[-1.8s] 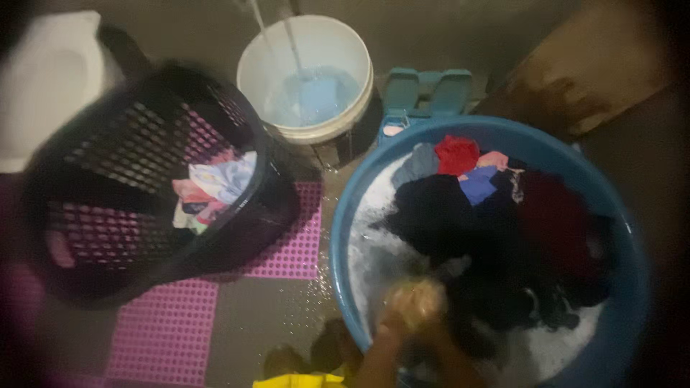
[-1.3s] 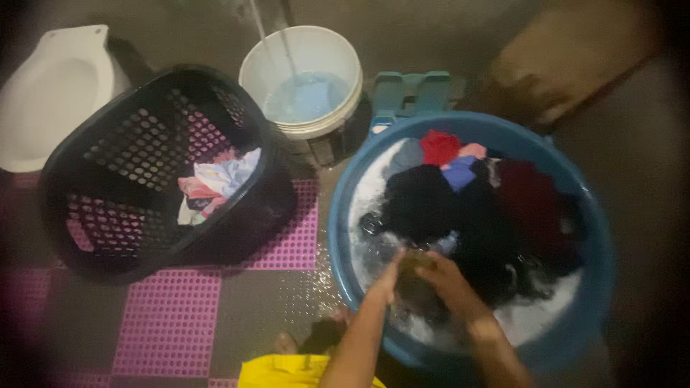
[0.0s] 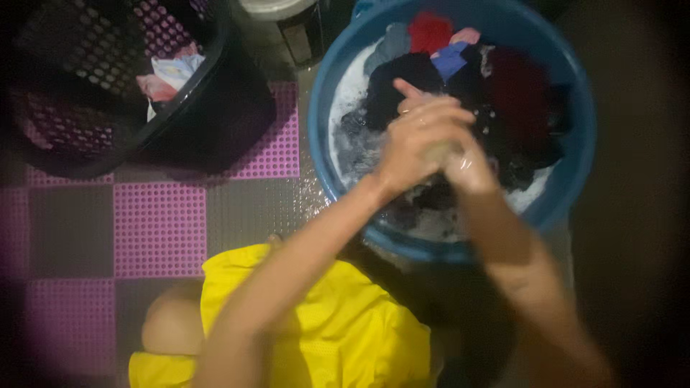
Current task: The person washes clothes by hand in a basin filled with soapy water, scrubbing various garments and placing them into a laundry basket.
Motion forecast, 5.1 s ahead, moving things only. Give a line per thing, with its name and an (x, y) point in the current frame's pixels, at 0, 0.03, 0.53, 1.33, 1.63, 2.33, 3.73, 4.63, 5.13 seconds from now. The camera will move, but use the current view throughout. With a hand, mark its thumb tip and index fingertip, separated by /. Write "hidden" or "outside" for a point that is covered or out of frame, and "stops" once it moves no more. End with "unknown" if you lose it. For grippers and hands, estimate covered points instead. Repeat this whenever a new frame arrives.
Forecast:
olive green cloth: (438, 153) (439, 160) (330, 137) (155, 100) (152, 133) hidden hidden hidden hidden
small black garment: hidden hidden hidden hidden hidden (491, 90) (413, 158) (434, 127) (453, 174)
left hand: (453, 139)/(462, 137) (452, 148)/(463, 147) (440, 225)/(443, 226) (256, 110)/(222, 68) (360, 128)/(348, 107) (441, 135)/(422, 95) (400, 128)/(410, 133) (416, 75)/(415, 87) (479, 210)/(468, 210)
right hand: (431, 96)/(409, 87) (423, 96)/(401, 90) (370, 179)/(368, 189) (359, 150)/(354, 137) (419, 193)/(424, 189) (564, 31)/(577, 61) (420, 154)/(428, 129) (480, 92)/(477, 84) (404, 162)/(386, 161)

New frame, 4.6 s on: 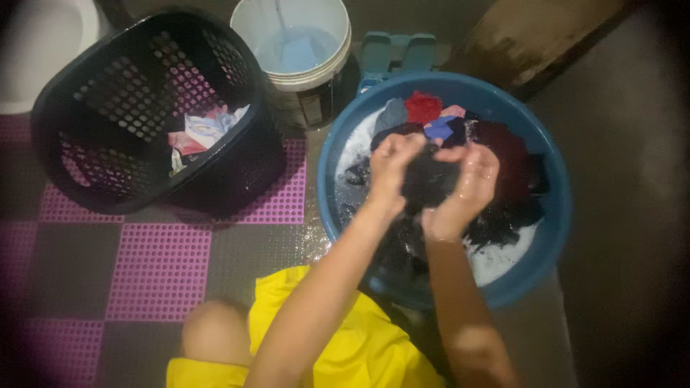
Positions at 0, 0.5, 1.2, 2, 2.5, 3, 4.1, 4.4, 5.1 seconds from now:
small black garment: (429, 181) (445, 222) (255, 116) hidden hidden hidden hidden hidden hidden
large black garment: hidden hidden hidden (447, 176) (460, 150) (418, 223) (414, 213) (443, 160) (414, 206)
left hand: (415, 141)/(413, 150) (468, 254)/(459, 255) (233, 93)/(194, 63) (433, 182)/(423, 172) (421, 112)/(421, 98) (397, 208)/(384, 173) (378, 184)/(376, 196) (407, 124)/(394, 112) (375, 177)/(368, 155)
right hand: (464, 156)/(462, 150) (403, 210)/(387, 208) (345, 116)/(359, 93) (480, 125)/(472, 121) (651, 36)/(625, 45) (432, 207)/(468, 190) (431, 190)/(436, 185) (535, 116)/(526, 116) (446, 207)/(470, 179)

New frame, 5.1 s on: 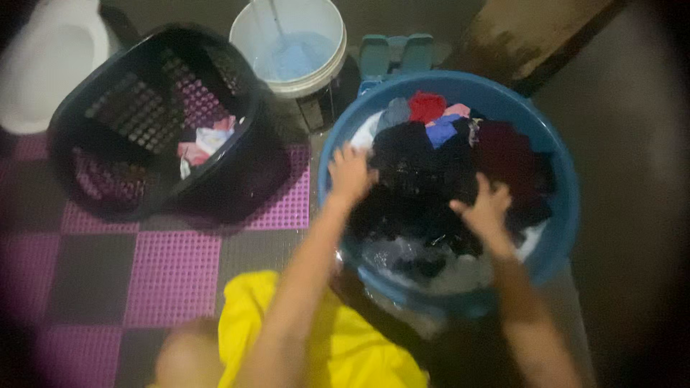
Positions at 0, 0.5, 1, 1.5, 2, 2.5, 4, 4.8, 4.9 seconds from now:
large black garment: (415, 205) (412, 269) (404, 222) (465, 105) (443, 193) (434, 227) (451, 192) (438, 180) (438, 187)
left hand: (375, 177)/(367, 155) (384, 241)/(384, 226) (381, 202)/(376, 204) (425, 92)/(396, 44) (341, 188)/(324, 168) (421, 215)/(409, 198) (414, 169)/(436, 171) (394, 150)/(413, 148) (396, 154)/(412, 151)
right hand: (448, 205)/(473, 176) (388, 231)/(403, 231) (434, 195)/(430, 211) outside/(603, 12) (565, 162)/(565, 125) (396, 230)/(407, 215) (482, 123)/(473, 122) (455, 160)/(449, 157) (455, 171)/(451, 167)

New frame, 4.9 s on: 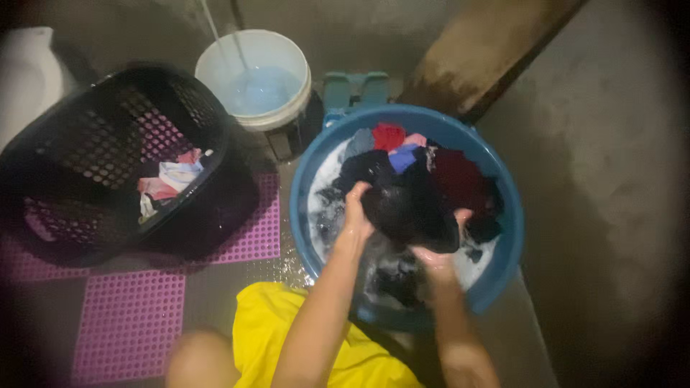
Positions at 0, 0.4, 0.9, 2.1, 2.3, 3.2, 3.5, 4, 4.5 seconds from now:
large black garment: (410, 213) (405, 230) (425, 209) (348, 192) (234, 150) hidden hidden hidden hidden
black underwear: hidden hidden hidden hidden hidden (408, 261) (402, 259) (417, 258) (437, 179)
left hand: (369, 184)/(384, 181) (387, 186)/(407, 195) (394, 190)/(385, 185) (319, 220)/(325, 215) (203, 151)/(197, 124) (355, 199)/(357, 186) (356, 208)/(360, 198) (369, 220)/(364, 214) (401, 185)/(401, 181)
right hand: (425, 198)/(421, 195) (402, 239)/(383, 221) (459, 180)/(459, 165) (336, 155)/(331, 158) (282, 119)/(283, 101) (393, 279)/(405, 253) (380, 282)/(392, 255) (409, 237)/(414, 224) (441, 144)/(456, 116)

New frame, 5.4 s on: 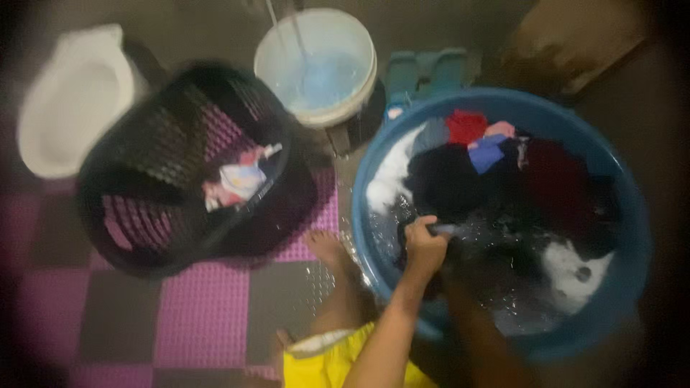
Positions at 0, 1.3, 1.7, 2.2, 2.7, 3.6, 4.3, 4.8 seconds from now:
black underwear: (433, 253) (471, 222) (449, 228) (466, 214) (462, 210) (480, 236) (446, 210) (456, 213)
left hand: (441, 230)/(425, 218) (435, 205)/(465, 211) (415, 186)/(448, 189) (418, 193)/(454, 204) (431, 185)/(429, 177) (451, 215)/(449, 191) (447, 195)/(437, 190) (463, 222)/(461, 212)
right hand: (413, 255)/(416, 246) (510, 183)/(479, 172) (471, 198)/(466, 188) (509, 174)/(496, 163) (496, 182)/(484, 182) (491, 203)/(496, 194) (487, 189)/(479, 191) (452, 192)/(437, 191)

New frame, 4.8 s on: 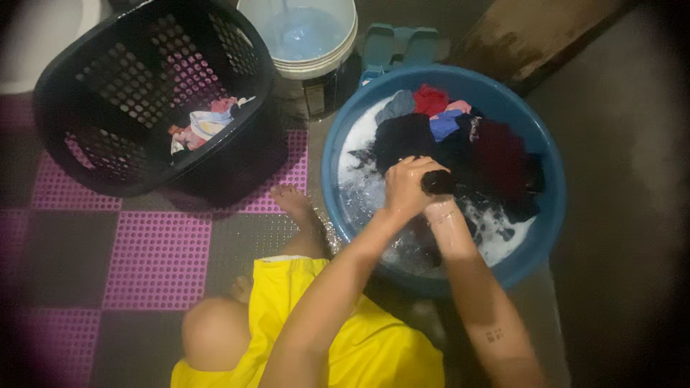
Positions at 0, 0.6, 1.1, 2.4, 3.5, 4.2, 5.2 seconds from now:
black underwear: (437, 182) (278, 63) (216, 121) stops
light blue underwear: hidden hidden (399, 215) (461, 177) (404, 198) (420, 212) (460, 175)
left hand: (443, 185)/(443, 175) (274, 122)/(244, 122) (364, 150)/(356, 138) (382, 141)/(388, 124) (396, 173)/(383, 167) (395, 165)/(391, 156) (412, 171)/(438, 170)
right hand: (433, 170)/(419, 168) (342, 91)/(349, 62) (404, 258)/(404, 255) (572, 194)/(546, 159) (408, 215)/(411, 205) (402, 217)/(409, 210) (519, 153)/(515, 149)

